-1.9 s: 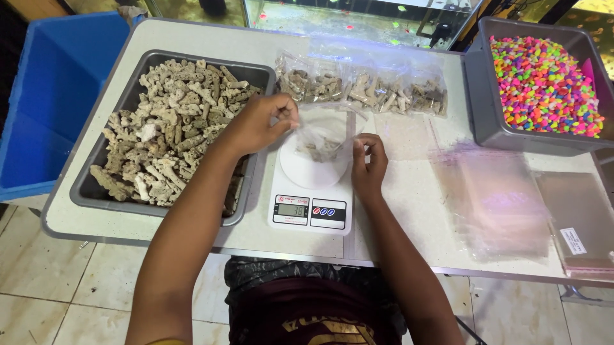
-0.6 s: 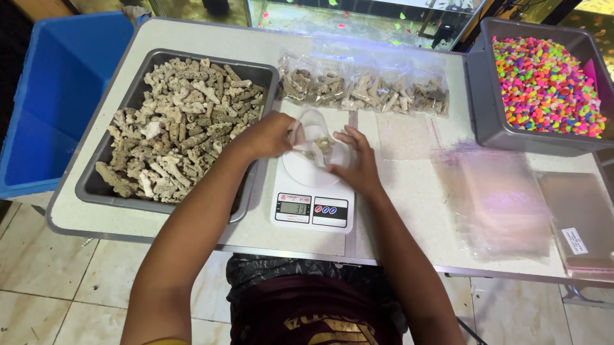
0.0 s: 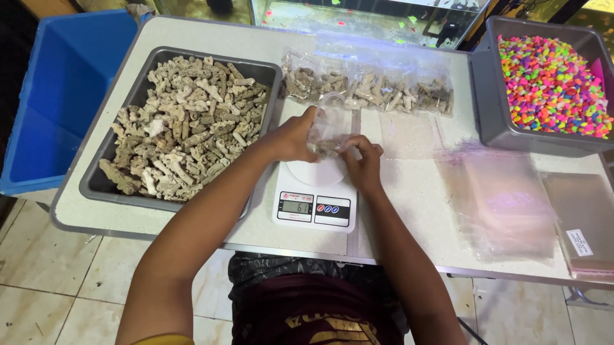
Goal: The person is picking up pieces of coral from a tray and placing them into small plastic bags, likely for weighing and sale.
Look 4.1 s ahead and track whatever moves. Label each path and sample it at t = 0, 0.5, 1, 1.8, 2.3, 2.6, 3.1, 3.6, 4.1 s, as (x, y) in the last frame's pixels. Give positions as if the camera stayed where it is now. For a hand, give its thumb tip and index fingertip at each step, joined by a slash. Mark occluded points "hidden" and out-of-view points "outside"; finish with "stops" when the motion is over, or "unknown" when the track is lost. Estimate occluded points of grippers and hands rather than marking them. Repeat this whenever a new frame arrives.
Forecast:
small clear plastic bag of coral: (329, 137) (334, 139) (333, 151) (333, 155) (327, 148) (325, 146) (329, 150) stops
left hand: (321, 166)/(318, 127) (329, 160)/(333, 141) (321, 170)/(330, 147) (323, 142)/(320, 137) (302, 126)/(306, 122) (317, 128)/(313, 111) (290, 93)/(286, 87) (247, 134)/(244, 120) (240, 122)/(236, 117)
right hand: (338, 147)/(343, 148) (333, 158)/(357, 121) (327, 163)/(346, 145) (330, 185)/(346, 130) (356, 133)/(356, 131) (348, 141)/(367, 121) (402, 130)/(385, 132) (391, 129)/(380, 142) (390, 130)/(380, 142)

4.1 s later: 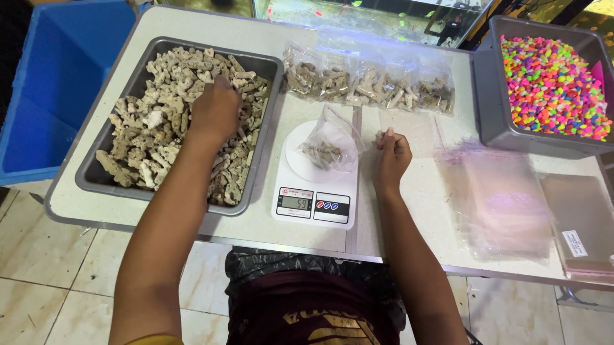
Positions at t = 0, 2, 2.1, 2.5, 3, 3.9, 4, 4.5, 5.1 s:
left hand: (239, 117)/(236, 112) (253, 124)/(248, 107) (249, 126)/(248, 107) (245, 127)/(248, 108) (261, 96)/(254, 60) (225, 99)/(222, 90) (221, 103)/(214, 93) (229, 115)/(228, 104) (247, 128)/(251, 110)

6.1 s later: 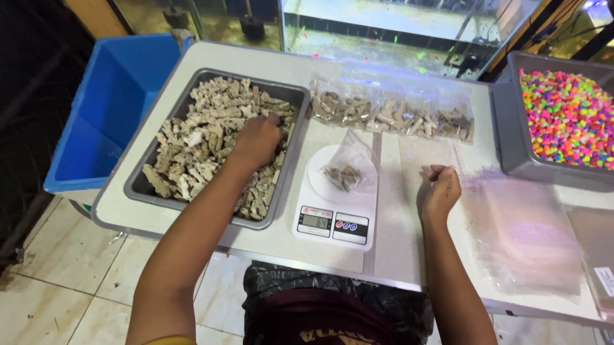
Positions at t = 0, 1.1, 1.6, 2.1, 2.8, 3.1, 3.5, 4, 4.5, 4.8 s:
short pale coral piece: hidden (276, 127) hidden hidden hidden (348, 157) (336, 163) (332, 160) (337, 153) (347, 144)
left hand: (270, 143)/(273, 138) (276, 131)/(281, 122) (362, 171)/(368, 155) (350, 166)/(365, 159) (350, 163)/(359, 156) (346, 162)/(354, 155) (331, 167)/(341, 162) (327, 165)/(332, 162) (337, 161)/(344, 153) (343, 147)/(347, 145)
right hand: (452, 166)/(429, 168) (451, 166)/(427, 167) (451, 167)/(426, 167) (451, 166)/(426, 166) (451, 165)/(425, 166) (435, 166)/(425, 166) (364, 158)/(374, 142) (379, 144)/(377, 144) (387, 147)/(390, 145) (423, 158)/(419, 162)

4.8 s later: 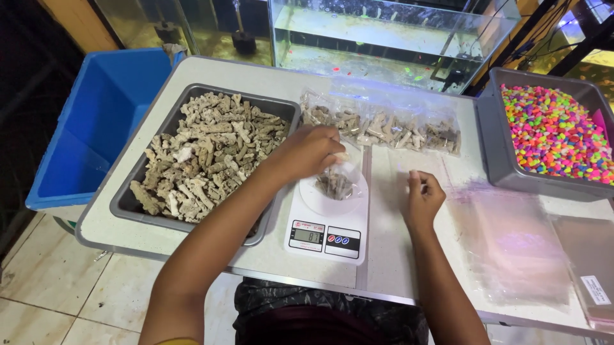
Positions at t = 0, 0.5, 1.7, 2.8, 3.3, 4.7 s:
small clear plastic bag of coral: (339, 179) (337, 175) (337, 173) (336, 173) (336, 170) (333, 166)
left hand: (334, 160)/(338, 158) (341, 145)/(346, 139) (326, 147)/(325, 148) (322, 157)/(336, 144) (331, 143)/(336, 126) (253, 155)/(257, 143)
right hand: (413, 170)/(409, 173) (434, 170)/(419, 177) (360, 172)/(358, 157) (368, 169)/(366, 151) (368, 146)/(377, 132) (407, 182)/(409, 183)

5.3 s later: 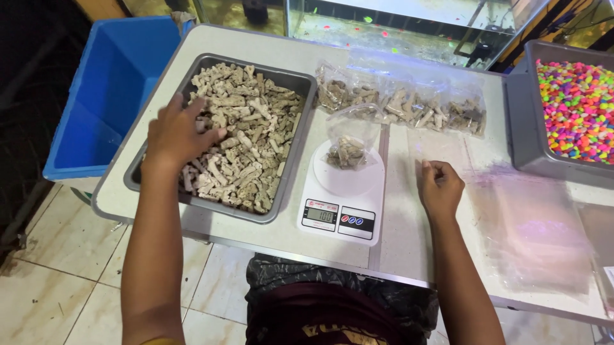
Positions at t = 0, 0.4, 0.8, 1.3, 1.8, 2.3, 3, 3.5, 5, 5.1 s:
long beige coral branch: hidden hidden hidden hidden hidden hidden hidden (261, 108) (355, 139) (356, 141)
left hand: (225, 132)/(205, 103) (219, 140)/(208, 121) (223, 134)/(205, 115) (218, 121)/(209, 110) (235, 134)/(221, 109) (224, 127)/(218, 110) (214, 114)/(215, 88) (251, 129)/(258, 102) (349, 133)/(356, 121) (351, 131)/(358, 120)

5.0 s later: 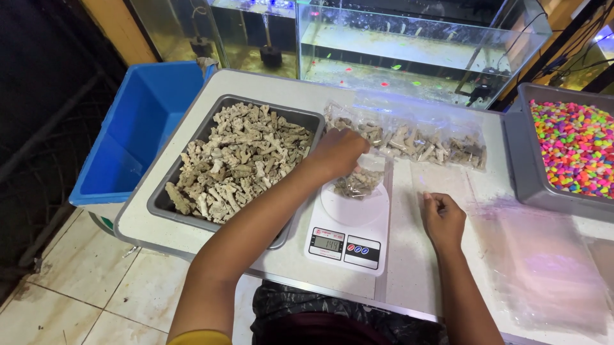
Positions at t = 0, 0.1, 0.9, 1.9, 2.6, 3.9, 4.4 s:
small beige coral fragment: hidden hidden hidden hidden (270, 157) (375, 150) hidden
left hand: (355, 166)/(361, 156) (356, 164)/(363, 155) (269, 162)/(254, 141) (248, 174)/(250, 162) (268, 164)/(270, 152) (368, 156)/(372, 152) (373, 152)/(378, 144)
right hand: (427, 197)/(427, 200) (427, 197)/(427, 200) (428, 198)/(427, 200) (429, 198)/(429, 199) (430, 197)/(429, 199) (429, 197)/(428, 199) (401, 209)/(403, 198)

